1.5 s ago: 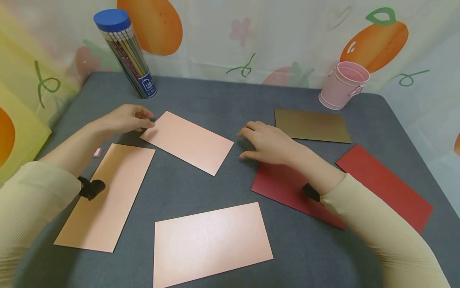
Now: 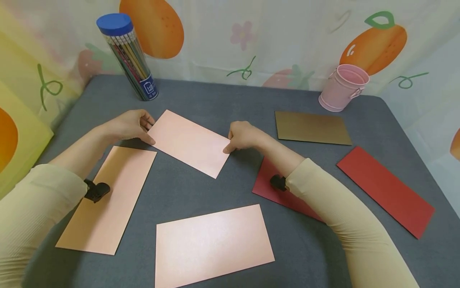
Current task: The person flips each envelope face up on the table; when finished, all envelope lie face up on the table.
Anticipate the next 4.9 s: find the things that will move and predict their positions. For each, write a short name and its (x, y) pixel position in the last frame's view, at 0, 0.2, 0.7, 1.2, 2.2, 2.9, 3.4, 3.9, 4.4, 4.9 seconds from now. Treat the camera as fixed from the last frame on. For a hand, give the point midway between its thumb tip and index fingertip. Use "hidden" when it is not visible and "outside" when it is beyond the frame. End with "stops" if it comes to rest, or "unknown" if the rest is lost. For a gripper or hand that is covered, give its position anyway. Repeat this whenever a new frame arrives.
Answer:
pink envelope: (188, 142) (189, 143) (194, 135) (198, 125) (204, 116) (208, 105) (207, 98) (206, 102) (203, 99) (203, 97)
left hand: (152, 132) (152, 130) (154, 123) (157, 118) (160, 112) (165, 106) (165, 100) (165, 105) (162, 96) (161, 91)
right hand: (226, 148) (225, 144) (230, 136) (238, 127) (239, 122) (242, 117) (241, 111) (236, 108) (232, 105) (231, 107)

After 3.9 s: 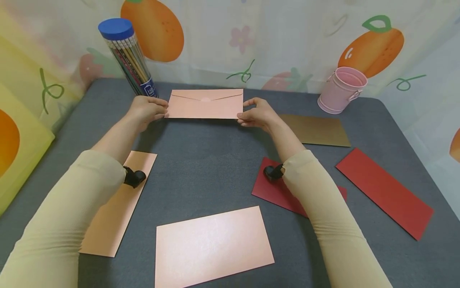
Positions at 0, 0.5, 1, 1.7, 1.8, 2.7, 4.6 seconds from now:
left hand: (165, 107) (162, 98) (161, 93) (163, 93) (163, 94) (195, 92) (273, 121)
right hand: (236, 110) (232, 107) (231, 109) (233, 107) (233, 107) (239, 100) (342, 124)

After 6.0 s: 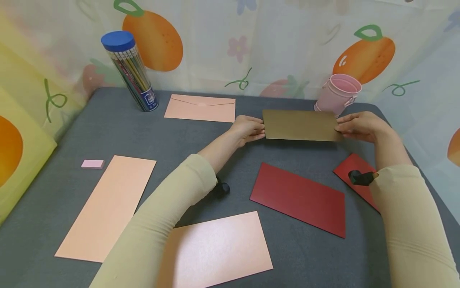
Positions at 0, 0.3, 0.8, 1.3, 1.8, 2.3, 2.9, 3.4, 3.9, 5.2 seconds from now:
gold-brown envelope: (301, 125) (295, 120) (292, 111) (288, 111) (282, 116) (276, 115) (277, 112) (279, 111) (276, 113) (273, 114)
left hand: (260, 124) (254, 121) (248, 115) (245, 114) (242, 114) (237, 116) (239, 118) (238, 116) (238, 117) (209, 123)
right hand: (328, 124) (323, 120) (323, 114) (318, 111) (314, 112) (306, 115) (307, 119) (309, 117) (305, 119) (265, 121)

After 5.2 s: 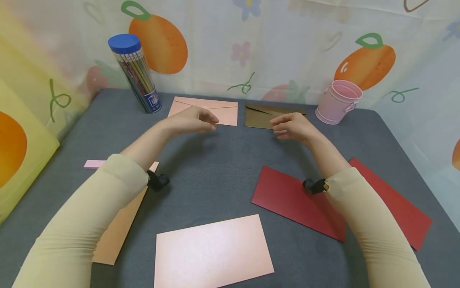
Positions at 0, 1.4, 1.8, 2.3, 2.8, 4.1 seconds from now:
pink envelope: (122, 216) (122, 216) (111, 208) (112, 206) (117, 201) (166, 164)
left hand: (213, 126) (150, 164) (148, 167) (148, 164) (149, 159) (154, 124)
right hand: (267, 125) (185, 170) (170, 178) (158, 171) (150, 174) (183, 161)

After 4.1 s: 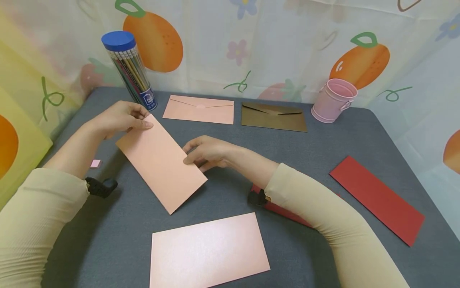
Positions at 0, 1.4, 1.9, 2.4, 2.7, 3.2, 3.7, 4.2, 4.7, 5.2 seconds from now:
pink envelope: (161, 162) (213, 135) (214, 130) (214, 114) (214, 119) (217, 128) (220, 134) (219, 151) (219, 141) (221, 130)
left hand: (149, 122) (168, 125) (169, 121) (168, 113) (169, 117) (174, 125) (176, 130) (191, 144) (198, 138) (199, 137)
right hand: (179, 160) (255, 129) (252, 125) (254, 110) (252, 112) (253, 124) (252, 126) (247, 128) (247, 117) (238, 130)

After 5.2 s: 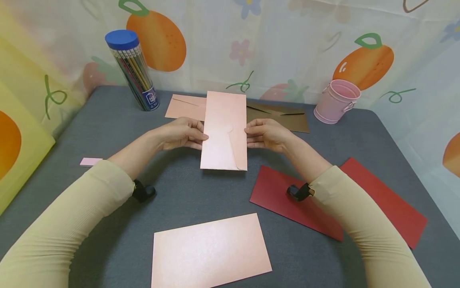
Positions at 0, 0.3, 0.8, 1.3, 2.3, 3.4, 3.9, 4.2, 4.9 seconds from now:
pink envelope: (224, 130) (229, 144) (224, 155) (207, 135) (195, 142) stops
left hand: (202, 137) (198, 129) (194, 124) (170, 121) (159, 134) (160, 135) (159, 130) (177, 119) (248, 158)
right hand: (241, 130) (240, 132) (232, 138) (241, 133) (232, 135) (233, 133) (235, 132) (243, 130) (262, 147)

